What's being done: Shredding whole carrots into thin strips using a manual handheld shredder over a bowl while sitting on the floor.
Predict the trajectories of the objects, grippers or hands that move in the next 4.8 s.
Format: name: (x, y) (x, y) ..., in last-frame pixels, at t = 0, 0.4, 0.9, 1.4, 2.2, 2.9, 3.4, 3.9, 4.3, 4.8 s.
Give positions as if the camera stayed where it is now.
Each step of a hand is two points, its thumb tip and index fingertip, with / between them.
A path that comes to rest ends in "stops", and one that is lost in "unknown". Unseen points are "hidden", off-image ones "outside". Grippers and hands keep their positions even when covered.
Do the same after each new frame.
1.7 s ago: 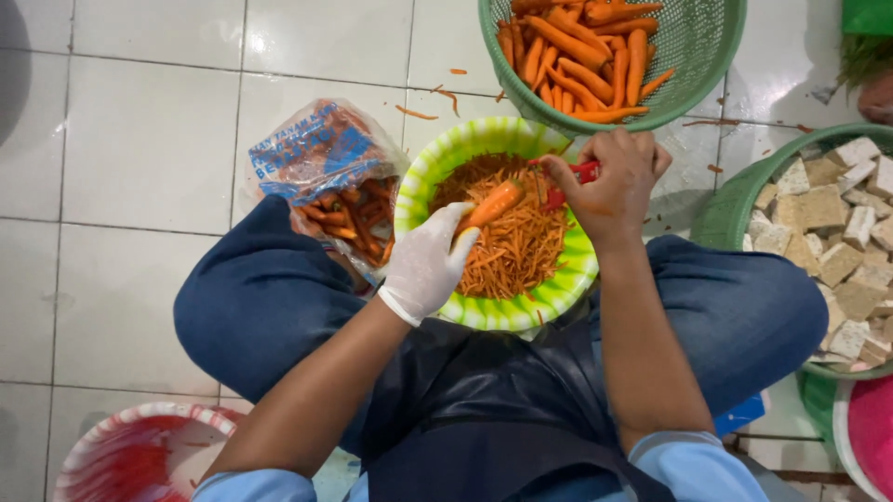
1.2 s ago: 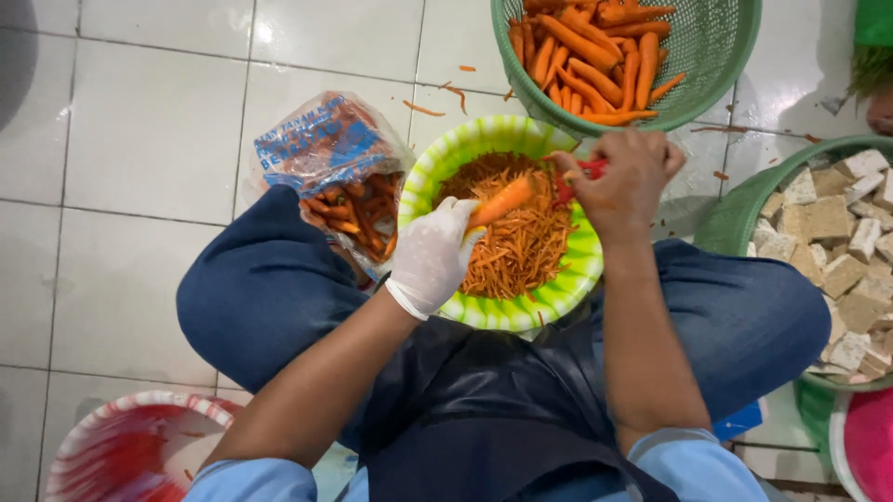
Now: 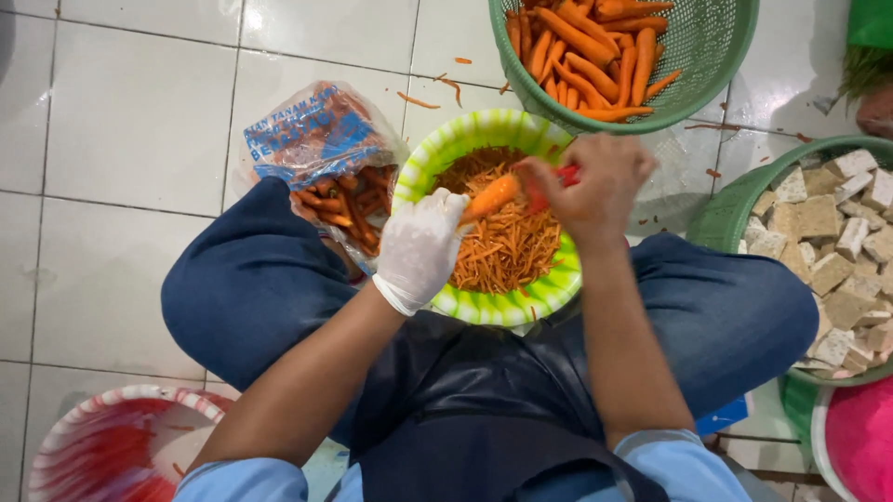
red handheld peeler: (547, 184) (544, 193) (546, 185) (518, 196) (508, 197) (502, 199) (575, 172) (529, 182) (558, 175) (506, 204)
long tapered carrot: (487, 201) (492, 194) (465, 203) (465, 203) (461, 204) (464, 203) (474, 198) (477, 214) (482, 205) (468, 218)
left hand: (470, 226)/(463, 199) (477, 225)/(478, 205) (474, 221)/(475, 190) (466, 218)/(452, 198) (467, 217)/(457, 199) (467, 204)/(466, 199) (457, 205)/(449, 193) (473, 234)/(479, 215) (470, 234)/(469, 205) (470, 240)/(470, 208)
right hand: (520, 156)/(568, 174) (551, 159)/(535, 159) (555, 153)/(535, 156) (505, 169)/(532, 182) (496, 165)/(526, 183) (487, 173)/(519, 189) (568, 144)/(602, 164) (517, 157)/(553, 170) (540, 155)/(583, 165) (482, 179)/(524, 190)

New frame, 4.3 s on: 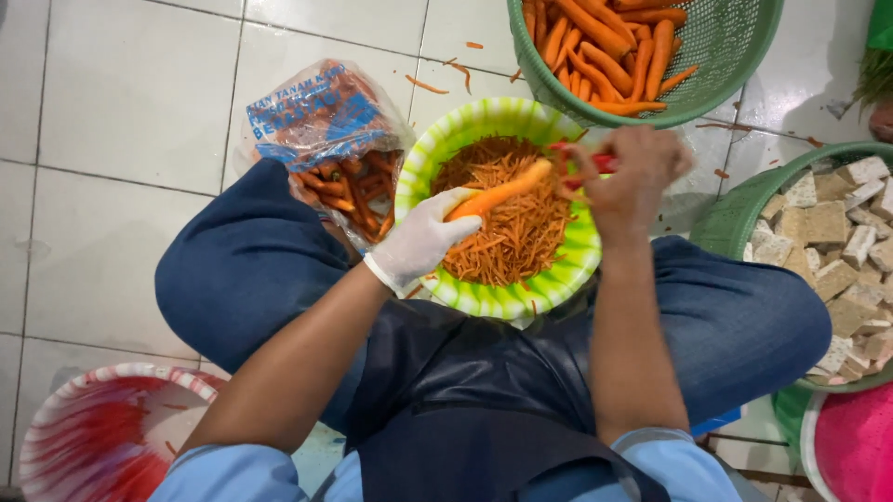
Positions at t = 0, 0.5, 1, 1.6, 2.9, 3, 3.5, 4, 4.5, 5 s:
red handheld peeler: (578, 167) (523, 195) (561, 182) (570, 177) (555, 183) (510, 199) (572, 172) stops
long tapered carrot: (497, 194) (483, 207) (494, 191) (497, 198) (491, 195) (476, 212) (492, 186) (495, 196) (481, 195) (480, 199)
left hand: (483, 223)/(483, 193) (483, 229)/(484, 196) (478, 214)/(481, 192) (479, 219)/(483, 196) (492, 227)/(483, 198) (483, 238)/(477, 197) (485, 221)/(480, 191) (475, 232)/(481, 208) (470, 210)/(480, 193) (463, 199)/(472, 184)
right hand: (560, 146)/(604, 159) (501, 167)/(543, 181) (547, 158)/(583, 176) (554, 157)/(590, 166) (537, 161)/(568, 174) (487, 168)/(527, 183) (563, 148)/(598, 165) (567, 142)/(605, 151) (578, 158)/(598, 164) (560, 144)/(592, 161)

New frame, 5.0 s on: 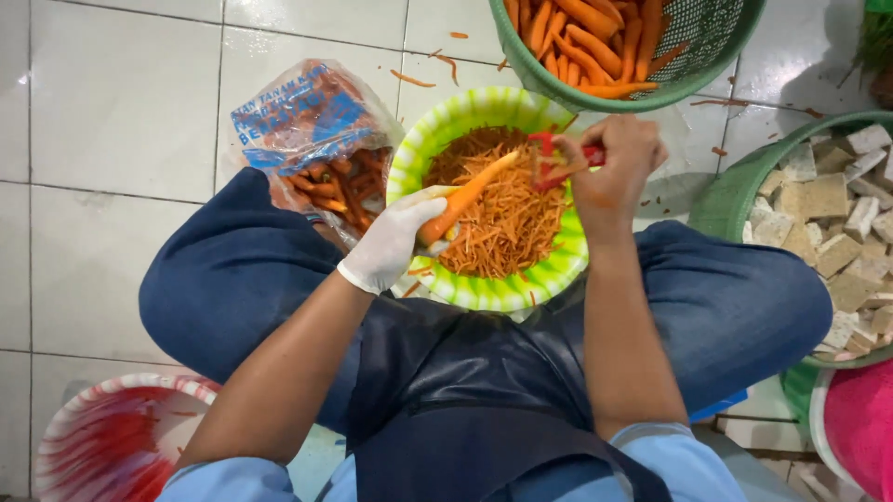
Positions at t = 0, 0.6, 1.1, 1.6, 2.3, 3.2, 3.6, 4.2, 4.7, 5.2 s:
red handheld peeler: (557, 159) (541, 170) (551, 186) (527, 225) (516, 235) (513, 230) (529, 223) (534, 216) (516, 196) (564, 171)
thick blunt carrot: hidden hidden hidden hidden hidden hidden (418, 173) (479, 229) (473, 204) (489, 195)
short carrot: hidden hidden hidden hidden hidden hidden (392, 169) (479, 239) (478, 231) (478, 231)
thin carrot: hidden hidden hidden hidden hidden hidden (380, 196) (466, 246) (470, 255) (470, 255)
left hand: (447, 199)/(457, 183) (443, 199)/(460, 187) (466, 209)/(467, 194) unknown
right hand: (542, 138)/(576, 152) (527, 147)/(561, 162) (550, 169)/(575, 181) (534, 208)/(544, 216) (528, 216)/(534, 226) (531, 217)/(532, 223) (537, 206)/(545, 213) (550, 200)/(554, 207) (499, 179)/(533, 180) (557, 155)/(586, 159)

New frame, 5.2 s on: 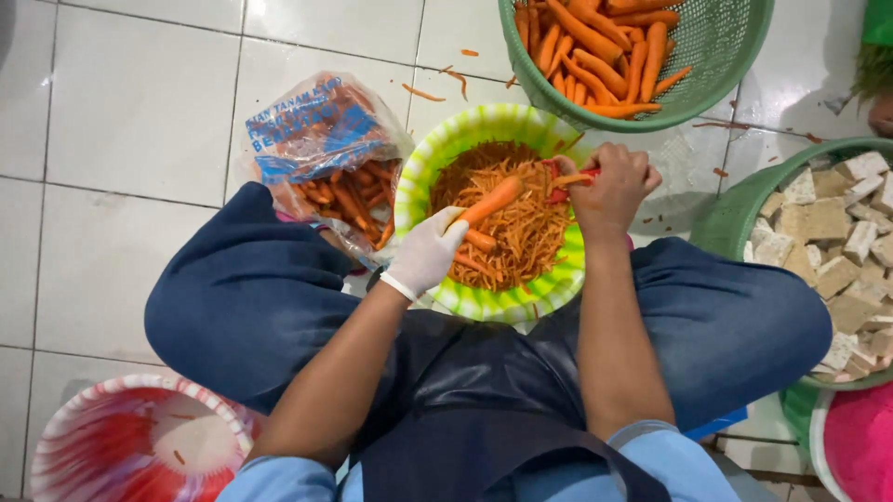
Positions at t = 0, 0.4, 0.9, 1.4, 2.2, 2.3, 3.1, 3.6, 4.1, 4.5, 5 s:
red handheld peeler: (562, 181) (537, 188) (536, 191) (558, 179) (513, 201) (553, 181) (570, 169) (512, 216) (530, 179) (562, 163) (549, 166)
thick blunt carrot: (488, 204) (483, 204) (484, 202) (485, 201) (479, 215) (487, 207) (478, 185) (459, 169) (475, 185) (480, 188) (472, 183)
left hand: (475, 228)/(481, 216) (465, 227)/(469, 210) (472, 227)/(473, 217) (478, 225)/(478, 208) (477, 235)/(474, 207) (474, 236)/(472, 209) (464, 213)/(470, 205) (449, 201)/(453, 190) (466, 210)/(474, 201) stops
right hand: (555, 166)/(583, 170) (518, 164)/(547, 178) (519, 165)/(556, 176) (539, 163)/(573, 168) (502, 178)/(535, 184) (539, 163)/(566, 171) (567, 138)/(591, 160) (527, 216)/(530, 218) (532, 166)/(541, 172) (553, 153)/(573, 160) (547, 151)/(559, 163)

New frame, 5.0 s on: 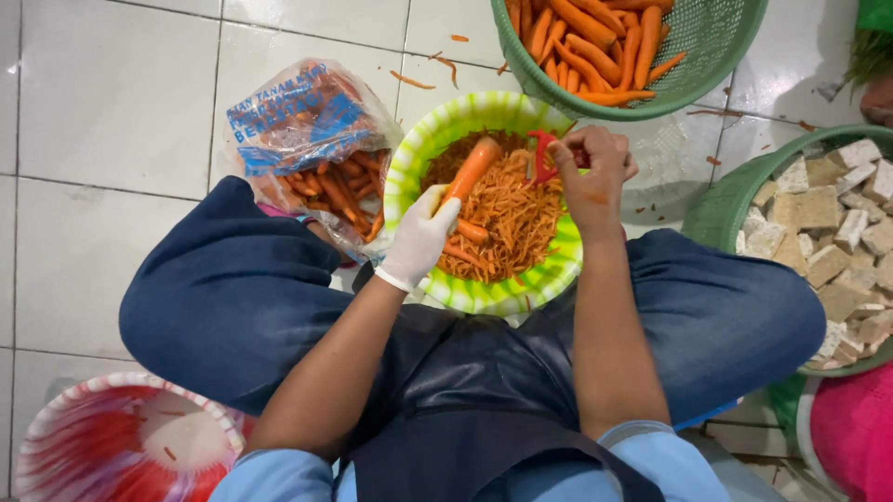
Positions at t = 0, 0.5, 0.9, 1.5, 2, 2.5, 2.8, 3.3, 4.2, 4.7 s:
red handheld peeler: (548, 156) (487, 184) (489, 183) (488, 186) (479, 192) (539, 159) (507, 185) (507, 185) (502, 194) (484, 201)
thick blunt carrot: (470, 173) (446, 162) (420, 151) (427, 153) (422, 150) (477, 171) (479, 197) (478, 201) (442, 159) (435, 157)
left hand: (465, 205)/(467, 194) (473, 209)/(444, 189) (444, 192)/(424, 180) (448, 191)/(431, 174) (449, 192)/(429, 174) (462, 206)/(472, 197) (477, 210)/(483, 204) (479, 215)/(484, 209) (474, 202)/(460, 190) (478, 204)/(455, 187)
right hand: (547, 140)/(559, 153) (479, 173)/(504, 178) (484, 170)/(503, 176) (496, 172)/(498, 187) (483, 176)/(491, 192) (551, 138)/(550, 146) (507, 153)/(527, 161) (501, 153)/(521, 169) (506, 159)/(512, 179) (466, 172)/(497, 184)

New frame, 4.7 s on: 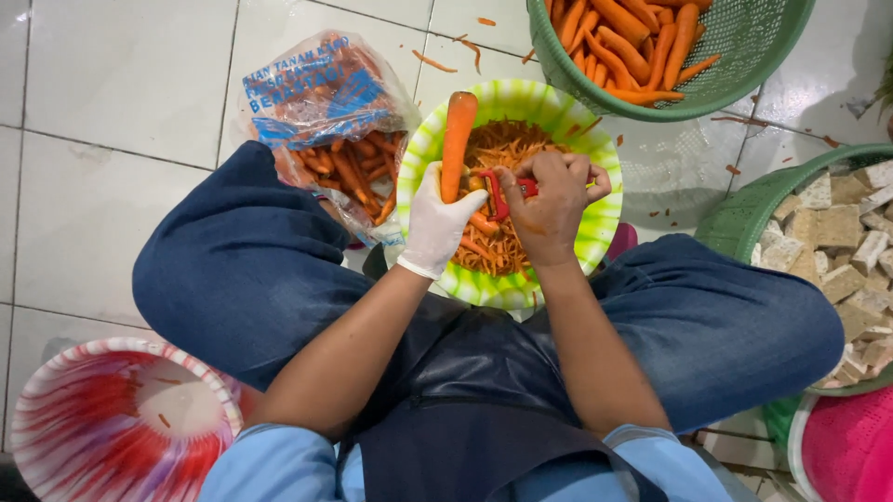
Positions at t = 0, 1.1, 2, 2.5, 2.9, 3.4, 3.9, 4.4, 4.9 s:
red handheld peeler: (504, 194) (511, 194) (568, 168) (598, 161) (569, 165) (575, 172) (586, 169) (587, 173) (522, 192)
thick blunt carrot: (456, 145) (462, 150) (511, 176) (515, 188) (509, 185) (506, 188) (507, 194) (511, 189) (489, 205)
left hand: (497, 197)/(474, 178) (491, 199)/(471, 186) (485, 223)/(494, 212) (500, 213)/(498, 228) (496, 214)/(492, 197) (493, 221)/(487, 205) (490, 222)/(484, 204) (483, 221)/(479, 199) (490, 221)/(481, 206)
right hand: (488, 163)/(518, 177) (497, 166)/(524, 178) (560, 136)/(583, 150) (589, 132)/(612, 147) (544, 142)/(578, 157) (559, 144)/(586, 164) (568, 145)/(595, 159) (564, 144)/(592, 162) (502, 167)/(533, 173)

